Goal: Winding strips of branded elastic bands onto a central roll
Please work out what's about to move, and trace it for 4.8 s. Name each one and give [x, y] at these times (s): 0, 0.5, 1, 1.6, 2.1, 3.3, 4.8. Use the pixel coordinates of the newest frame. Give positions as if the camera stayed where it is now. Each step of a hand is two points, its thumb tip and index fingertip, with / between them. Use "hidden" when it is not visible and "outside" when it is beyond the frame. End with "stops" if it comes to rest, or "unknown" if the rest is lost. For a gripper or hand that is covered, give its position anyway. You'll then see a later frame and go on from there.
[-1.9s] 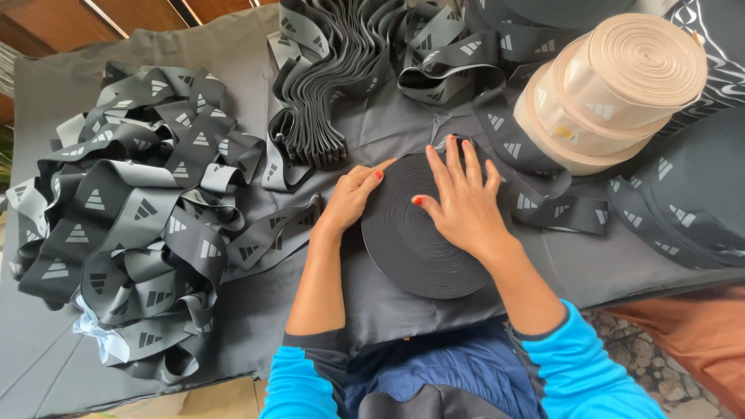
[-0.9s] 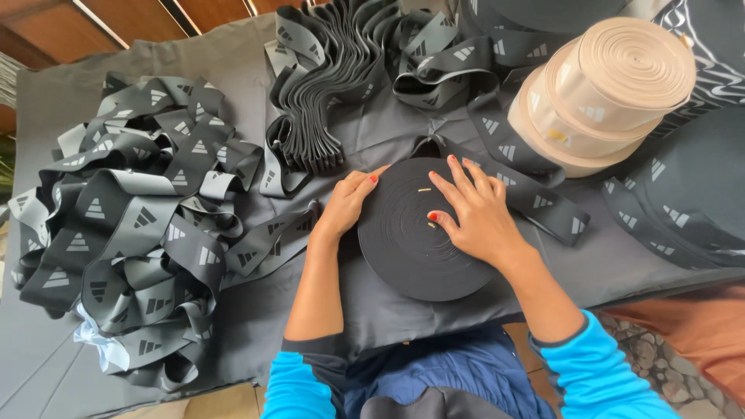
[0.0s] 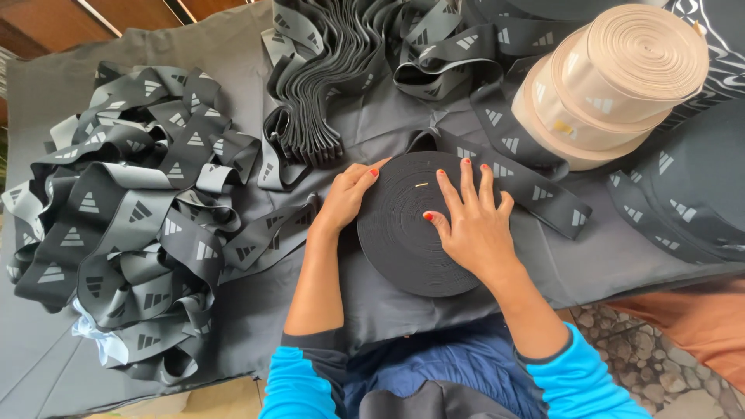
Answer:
loose grey logo elastic strip: [538, 190] [538, 190] [510, 159] [528, 185] stops
right hand: [427, 215]/[440, 175] [492, 181]/[474, 163] [509, 200]/[489, 164] [551, 179]/[549, 160] [571, 180]/[561, 155] [405, 213]/[415, 167] [423, 232]/[442, 189]

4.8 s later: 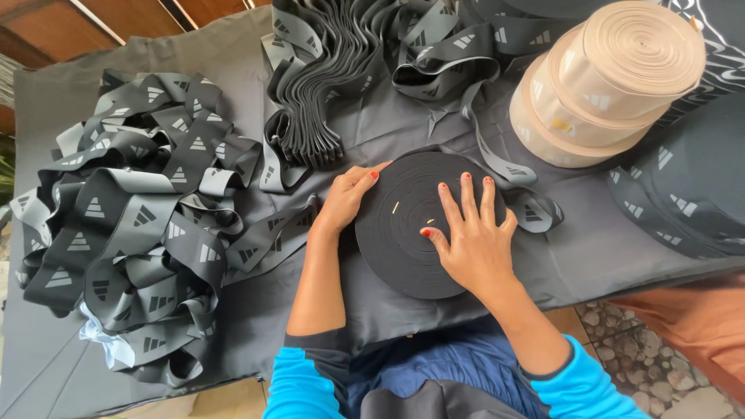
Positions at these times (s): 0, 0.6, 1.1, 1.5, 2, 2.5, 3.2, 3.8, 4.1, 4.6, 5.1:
loose grey logo elastic strip: [519, 186] [519, 186] [503, 170] [564, 161] [598, 161] [580, 173] [550, 193] stops
right hand: [425, 231]/[442, 188] [448, 216]/[448, 195] [512, 185]/[526, 180] [630, 150]/[647, 157] [675, 155]/[681, 138] unknown

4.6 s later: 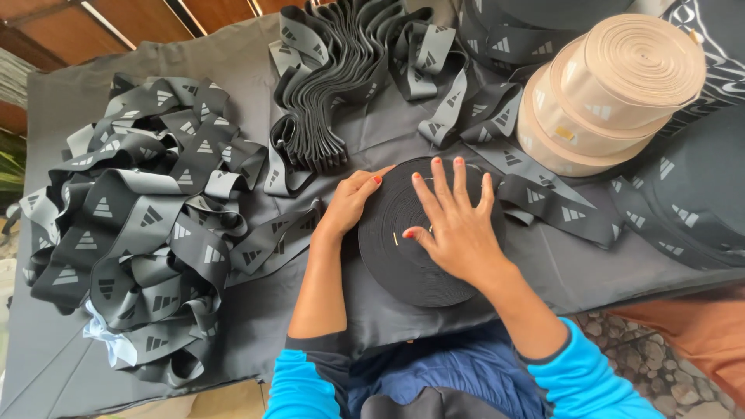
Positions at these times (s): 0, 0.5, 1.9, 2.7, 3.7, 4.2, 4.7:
loose grey logo elastic strip: [549, 196] [549, 196] [549, 196] [549, 196] [549, 196] [549, 196] [524, 170]
right hand: [404, 234]/[414, 180] [430, 223]/[453, 183] [468, 202]/[504, 163] [430, 222]/[435, 181] [421, 225]/[435, 185] [494, 180]/[483, 161] [526, 158]/[533, 156]

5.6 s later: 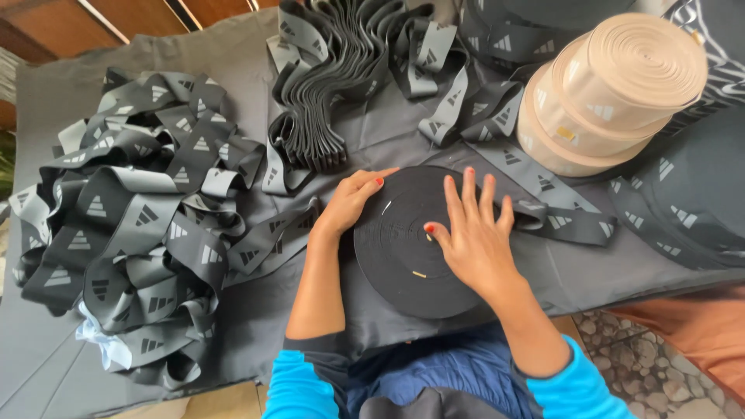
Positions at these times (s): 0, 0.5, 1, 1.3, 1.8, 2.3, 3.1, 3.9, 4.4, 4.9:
right hand: [428, 225]/[448, 181] [428, 236]/[433, 199] [403, 220]/[413, 166] [402, 218]/[412, 173] [425, 224]/[437, 189] [421, 232]/[432, 186] [406, 218]/[419, 174] [424, 240]/[423, 198] [418, 240]/[432, 194] [418, 243]/[424, 197]

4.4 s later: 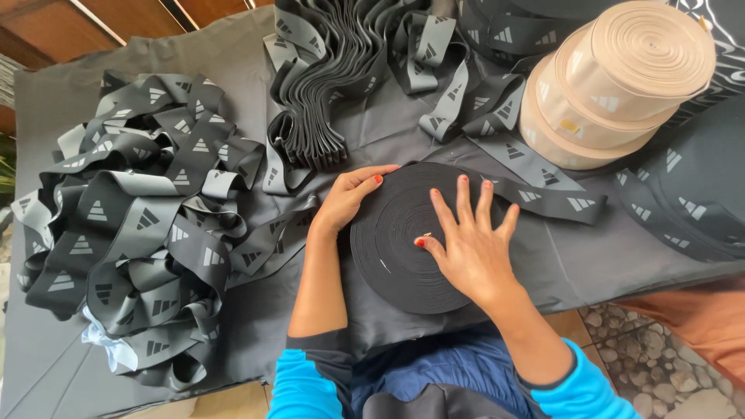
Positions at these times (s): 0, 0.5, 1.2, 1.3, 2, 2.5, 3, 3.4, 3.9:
loose grey logo elastic strip: [545, 184] [545, 184] [545, 184] [545, 184] [545, 184] [545, 184] [545, 184] [545, 184] [508, 157]
right hand: [419, 237]/[432, 191] [419, 241]/[423, 194] [391, 210]/[398, 162] [396, 211]/[404, 164] [417, 242]/[418, 194] [395, 224]/[404, 175] [426, 233]/[430, 195] [423, 234]/[411, 197] [502, 191]/[484, 165]

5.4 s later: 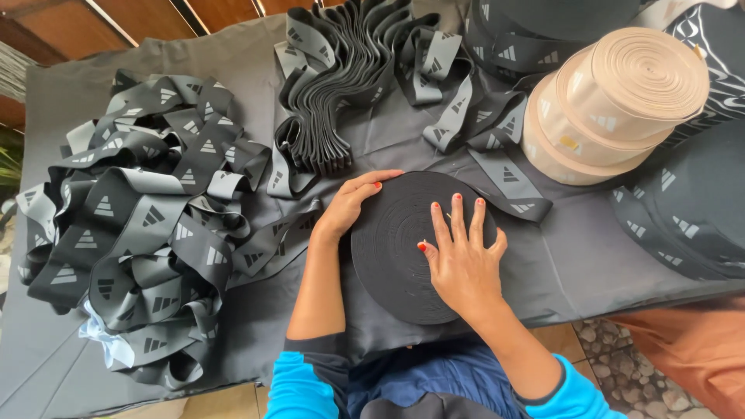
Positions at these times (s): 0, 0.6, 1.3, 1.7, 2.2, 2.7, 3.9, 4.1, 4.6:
left hand: [381, 188]/[401, 173] [379, 187]/[400, 170] [377, 186]/[379, 147] [381, 185]/[401, 170] stops
right hand: [424, 244]/[435, 206] [420, 245]/[417, 207] [388, 212]/[400, 162] [410, 225]/[426, 181] [422, 246]/[425, 205] [410, 243]/[422, 196] [401, 255]/[403, 200] [403, 260]/[405, 213] [434, 251]/[433, 213]

